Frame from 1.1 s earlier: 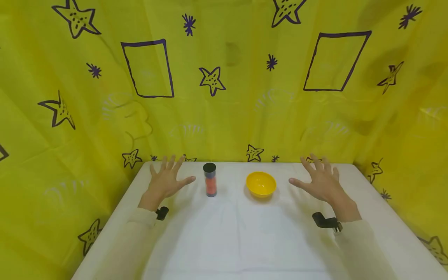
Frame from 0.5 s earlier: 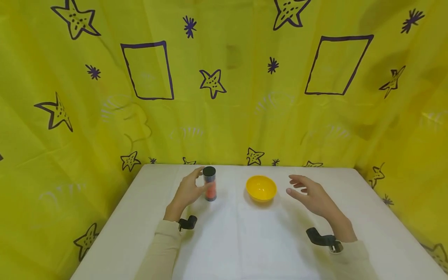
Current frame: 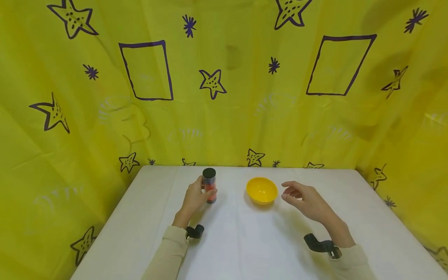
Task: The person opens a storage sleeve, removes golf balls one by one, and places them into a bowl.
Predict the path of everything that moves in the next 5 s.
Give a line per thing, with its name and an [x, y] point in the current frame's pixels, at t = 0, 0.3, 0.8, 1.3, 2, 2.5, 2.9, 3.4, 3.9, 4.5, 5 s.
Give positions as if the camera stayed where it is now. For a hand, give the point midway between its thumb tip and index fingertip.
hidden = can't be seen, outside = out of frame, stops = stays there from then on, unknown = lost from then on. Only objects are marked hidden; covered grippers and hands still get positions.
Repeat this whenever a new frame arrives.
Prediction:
clear plastic tube: [210, 188] [210, 188] [218, 189] [224, 189] [235, 196] [237, 200] [237, 202] [236, 204] [232, 202] [230, 196] [229, 194]
black round cap: [209, 173] [210, 173] [223, 179] [234, 183] [252, 197] [254, 201] [254, 204] [254, 207] [252, 207] [250, 218] [251, 219]
blue golf ball: [209, 180] [210, 181] [220, 185] [228, 187] [244, 196] [245, 200] [245, 203] [245, 205] [241, 203] [239, 196] [238, 194]
orange golf ball: [210, 187] [210, 188] [216, 190] [221, 190] [232, 196] [233, 198] [232, 201] [232, 202] [228, 201] [226, 196] [224, 194]
orange golf ball: [211, 197] [211, 195] [211, 194] [214, 194] [222, 196] [225, 197] [224, 199] [223, 201] [219, 200] [216, 196] [215, 194]
left hand: [215, 186] [215, 188] [222, 190] [228, 192] [236, 199] [238, 202] [237, 204] [236, 206] [232, 204] [230, 200] [229, 199]
right hand: [285, 191] [281, 195] [271, 200] [266, 201] [259, 199] [257, 203] [257, 206] [257, 209] [256, 209] [254, 221] [256, 222]

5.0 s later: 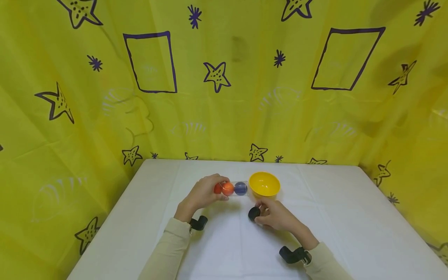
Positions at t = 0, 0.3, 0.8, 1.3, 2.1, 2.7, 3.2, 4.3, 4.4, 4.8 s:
clear plastic tube: [232, 188] [232, 189] [233, 190] [236, 192] [239, 194] [238, 193] [238, 193] [237, 191] stops
blue golf ball: [241, 188] [241, 189] [242, 190] [247, 193] [256, 197] [259, 196] [260, 196] [271, 187] stops
orange golf ball: [227, 188] [228, 189] [230, 190] [233, 191] [242, 195] [244, 194] [245, 193] [247, 192] [246, 192] [238, 190]
orange golf ball: [218, 188] [219, 188] [219, 189] [222, 189] [229, 192] [231, 191] [232, 191] [228, 190] [226, 189] [221, 189]
right hand: [258, 216] [260, 218] [259, 216] [258, 205] [258, 200] [259, 199] [260, 198] [274, 189] [275, 188] [277, 186]

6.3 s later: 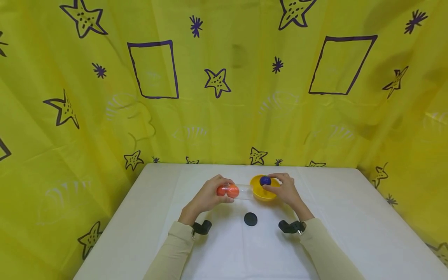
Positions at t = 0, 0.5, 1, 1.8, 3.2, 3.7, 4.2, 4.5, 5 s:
blue golf ball: [265, 181] [263, 188] [266, 193] stops
orange golf ball: [233, 191] [233, 192] [233, 192] [233, 192] [254, 196] [256, 196] [259, 194] [263, 190] [271, 184]
orange golf ball: [222, 191] [222, 191] [222, 191] [223, 191] [240, 194] stops
right hand: [269, 182] [270, 183] [275, 182] [258, 197] [259, 198] [259, 199] [262, 196] [267, 192] [274, 185]

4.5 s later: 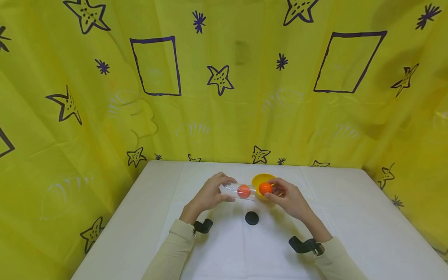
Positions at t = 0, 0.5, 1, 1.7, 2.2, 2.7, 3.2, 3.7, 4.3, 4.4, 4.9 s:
orange golf ball: [265, 189] [273, 184] [277, 181] [275, 174] [273, 175] [270, 179] [267, 181] [263, 185] stops
right hand: [269, 191] [276, 185] [281, 181] [280, 174] [278, 175] [274, 178] [272, 180] [274, 180] [278, 179] [278, 180] [272, 186]

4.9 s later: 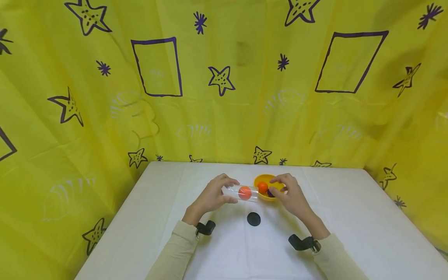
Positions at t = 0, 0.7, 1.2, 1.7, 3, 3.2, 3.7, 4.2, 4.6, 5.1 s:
orange golf ball: [245, 193] [245, 193] [257, 196] [262, 195] [275, 186] [277, 184] [281, 184] [281, 181] [278, 181] [277, 183]
right hand: [274, 186] [261, 198] [260, 198] [263, 197] [276, 187] [278, 186] [283, 185] stops

